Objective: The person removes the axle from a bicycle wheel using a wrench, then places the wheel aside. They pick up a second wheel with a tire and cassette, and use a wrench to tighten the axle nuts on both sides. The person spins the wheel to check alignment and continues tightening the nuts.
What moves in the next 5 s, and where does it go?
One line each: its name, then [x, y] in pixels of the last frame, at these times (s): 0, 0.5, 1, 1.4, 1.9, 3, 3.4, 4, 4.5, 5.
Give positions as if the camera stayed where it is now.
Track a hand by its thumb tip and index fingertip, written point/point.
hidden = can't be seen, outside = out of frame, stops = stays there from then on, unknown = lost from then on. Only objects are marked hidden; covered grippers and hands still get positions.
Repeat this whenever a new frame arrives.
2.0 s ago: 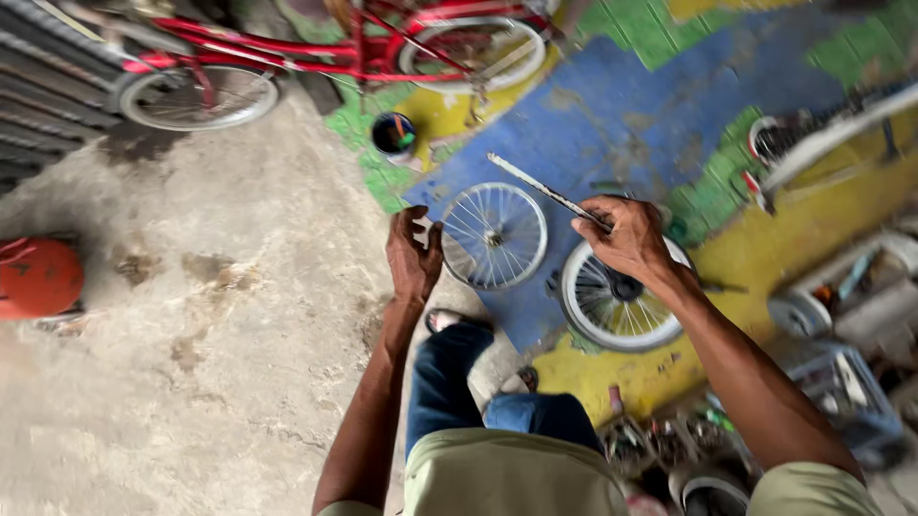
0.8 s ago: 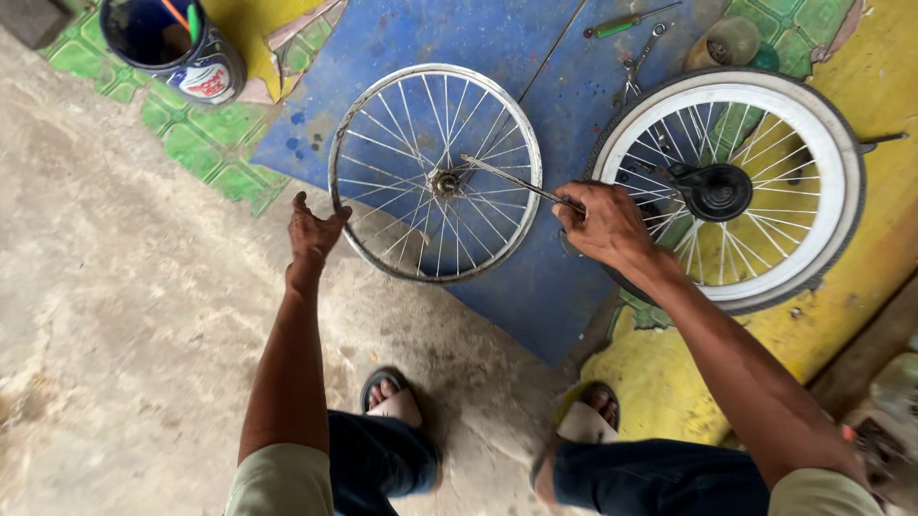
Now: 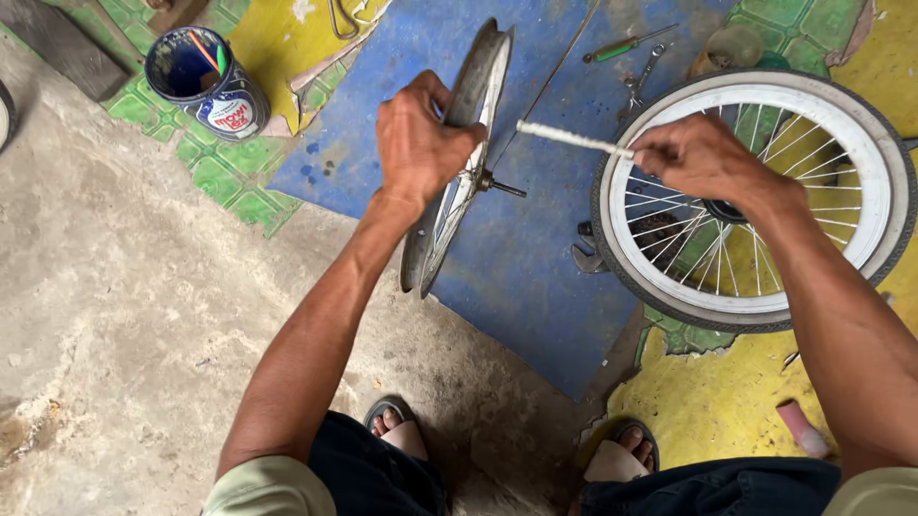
bare spoked bicycle wheel without tire: [459, 166] [444, 164] [436, 163] [463, 167] [499, 164] [485, 163] [484, 163] [477, 164] [460, 159] [482, 155]
thin white metal strip: [600, 145] [508, 165] [495, 165] [503, 156] [508, 151] [501, 151] [507, 149] [559, 144] [569, 151] [543, 155]
left hand: [477, 121]/[445, 114] [426, 104]/[418, 114] [395, 142]/[402, 138] [421, 153]/[416, 146] [438, 153]/[435, 131] [428, 141]/[435, 139] [428, 148]/[434, 146] [429, 172]/[430, 160] [423, 166]/[427, 159] [435, 165]/[436, 154]
right hand: [641, 165]/[632, 157] [538, 177]/[532, 174] [521, 173]/[516, 179] [531, 160]/[526, 165] [557, 162]/[537, 160] [543, 155]/[535, 161] [536, 152]/[540, 155] [579, 144]/[571, 143] [587, 153]/[582, 153] [559, 154]/[556, 154]

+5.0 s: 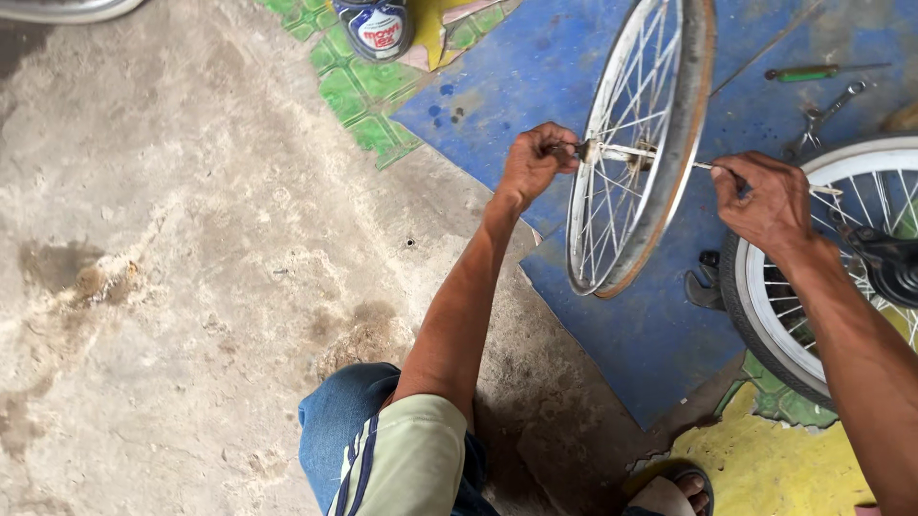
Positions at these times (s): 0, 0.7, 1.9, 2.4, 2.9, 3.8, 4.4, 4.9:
bare spoked bicycle wheel without tire: [634, 146] [643, 154] [675, 150] [665, 150] [655, 152] [649, 149] stops
thin white metal strip: [700, 165] [666, 154] [696, 156] [687, 155] [680, 155] [672, 156] [668, 157] [664, 155]
right hand: [721, 169]/[717, 168] [701, 165]/[710, 181] [708, 161]/[711, 156] [704, 163]/[703, 171] [702, 173]/[709, 180] [687, 179]/[704, 184] [679, 179]/[699, 180] [676, 178]/[701, 184]

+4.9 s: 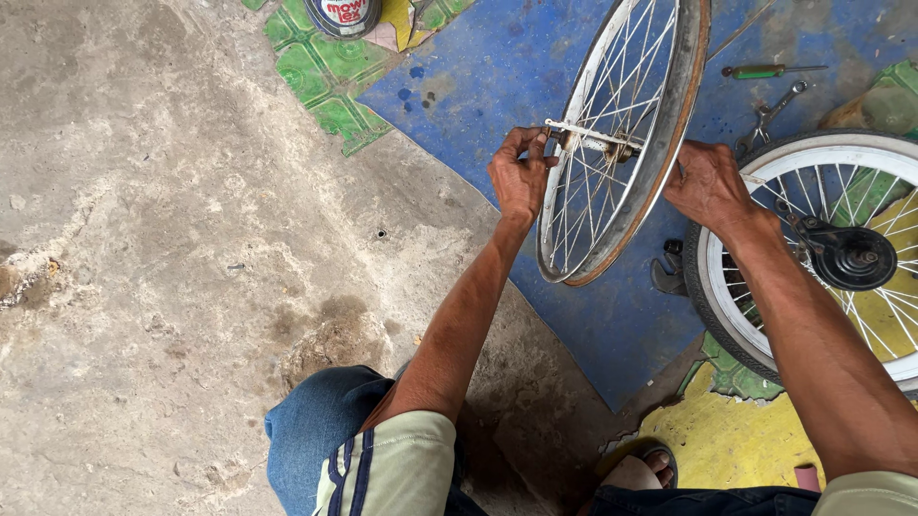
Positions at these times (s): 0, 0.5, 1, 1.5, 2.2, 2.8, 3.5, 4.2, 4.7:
bare spoked bicycle wheel without tire: [617, 139] [613, 139] [607, 143] [611, 143] [620, 153] stops
thin white metal strip: [635, 145] [624, 144] [614, 146] [620, 146] [636, 158] [633, 156] [639, 159] [649, 163] [638, 156]
left hand: [543, 128]/[547, 125] [544, 113]/[545, 130] [543, 115]/[545, 127] [543, 120]/[548, 121] [565, 146]/[567, 146] [563, 128]/[572, 127] [510, 102]/[517, 94] [576, 148]/[579, 136] [559, 131]/[568, 126]
right hand: [647, 168]/[669, 174] [662, 164]/[651, 157] [655, 164]/[651, 159] [652, 168]/[649, 157] [658, 176]/[672, 183] [661, 175]/[668, 174] [656, 182]/[662, 161] [658, 180]/[661, 175] [650, 177]/[653, 165]

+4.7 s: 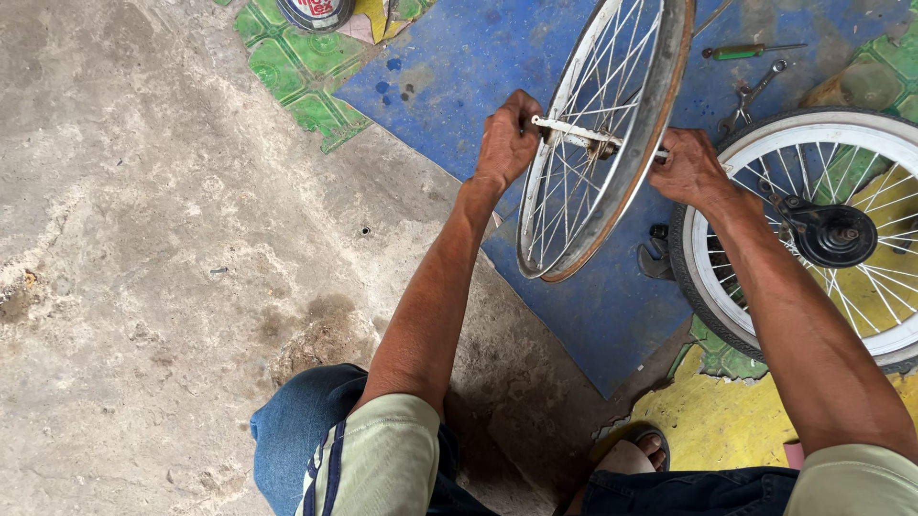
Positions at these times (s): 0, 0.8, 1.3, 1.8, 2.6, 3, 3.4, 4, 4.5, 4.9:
bare spoked bicycle wheel without tire: [601, 138] [595, 143] [596, 138] [594, 135] [588, 124] [585, 127] [582, 127] [585, 125] [572, 114] [566, 114]
thin white metal strip: [617, 140] [609, 143] [604, 141] [603, 136] [592, 125] [613, 136] [628, 136] [631, 136] [627, 123] [628, 129]
left hand: [535, 117]/[545, 112] [398, 207]/[411, 176] [550, 138]/[547, 98] [539, 130]/[545, 107] [554, 126]/[549, 97] [541, 119]/[545, 114] [534, 120]/[544, 113] [539, 119]/[548, 112] [531, 114]/[538, 101] [531, 117]/[539, 108]
right hand: [629, 161]/[632, 148] [637, 163]/[634, 156] [635, 161]/[630, 150] [650, 150]/[651, 165] [644, 142]/[646, 156] [631, 144]/[622, 146] [644, 147]/[647, 131] [669, 149]/[667, 129] [661, 136]/[651, 122] [663, 139]/[656, 129]

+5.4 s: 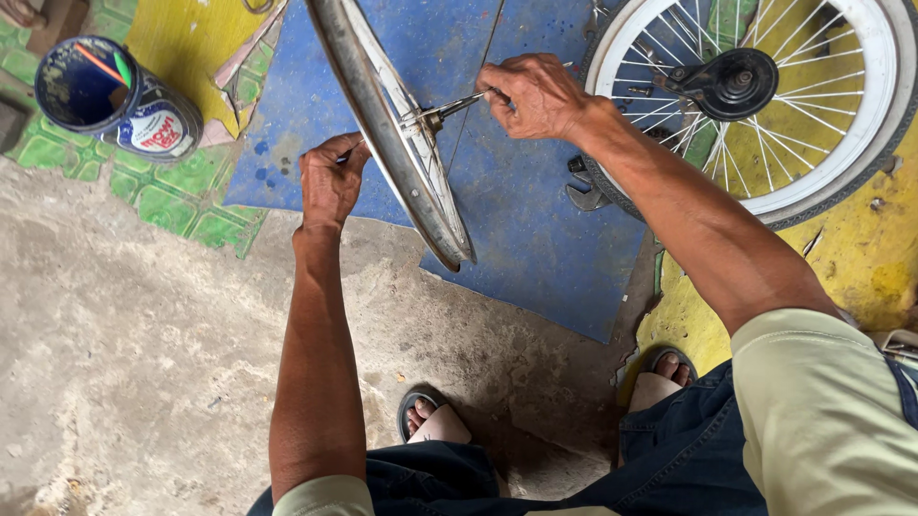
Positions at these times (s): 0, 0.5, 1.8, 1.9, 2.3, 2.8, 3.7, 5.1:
bare spoked bicycle wheel without tire: [394, 126] [393, 122] [513, 111] [517, 119] [467, 183] [429, 159] stops
white bicycle wheel with gray tire: [739, 85] [739, 85] [739, 85] [739, 85] [739, 85] [727, 90] [749, 70] [587, 43]
thin white metal strip: [462, 103] [457, 105] [808, 24] [842, 40] [893, 72] [906, 53] outside [704, 69]
left hand: [368, 144]/[369, 131] [369, 145]/[369, 133] [601, 102]/[567, 58] [607, 124]/[583, 66] [570, 202]/[558, 167] [607, 193]/[585, 132] [595, 201]/[568, 124] [639, 9]/[599, 8]
right hand: [501, 94]/[487, 90] [500, 98]/[492, 97] [876, 48]/[876, 40] [905, 68]/[898, 66] outside [908, 106]/[906, 105] outside [772, 95]/[771, 86]

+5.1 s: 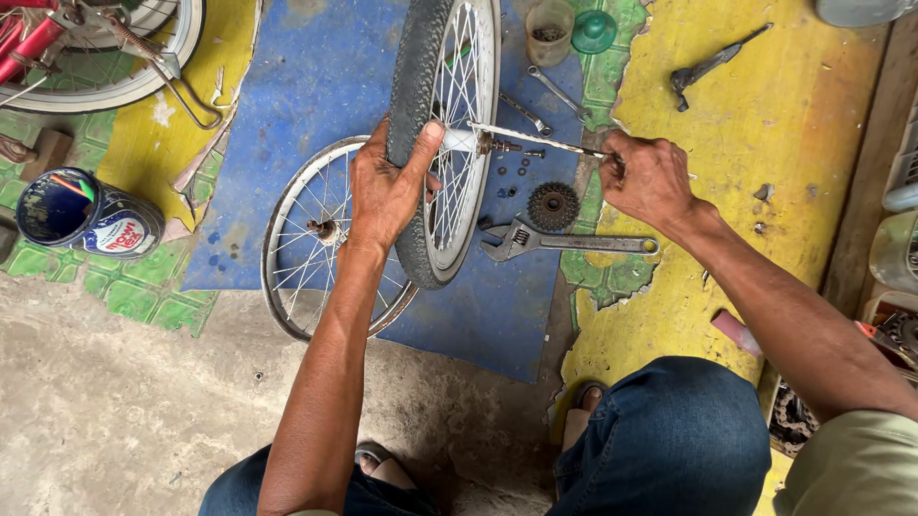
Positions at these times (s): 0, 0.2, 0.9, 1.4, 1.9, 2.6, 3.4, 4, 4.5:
white bicycle wheel with gray tire: [448, 139] [452, 141] [455, 140] [485, 122] [517, 126] [518, 133] [479, 109] [468, 102] [464, 98]
thin white metal strip: [556, 145] [539, 143] [532, 141] [527, 130] [532, 132] [494, 127] [789, 164] outside outside
left hand: [439, 127]/[429, 121] [451, 133]/[441, 130] [436, 118]/[430, 108] [514, 132]/[483, 99] [584, 172]/[539, 115] [564, 149]/[512, 101] [509, 109]/[485, 91] [492, 88]/[471, 84] [490, 89]/[471, 83]
right hand: [613, 160]/[611, 153] [596, 158]/[592, 148] [584, 154]/[581, 147] [569, 143]/[565, 138] [599, 157]/[605, 138] [600, 152]/[590, 142] [789, 199]/[794, 192] outside outside

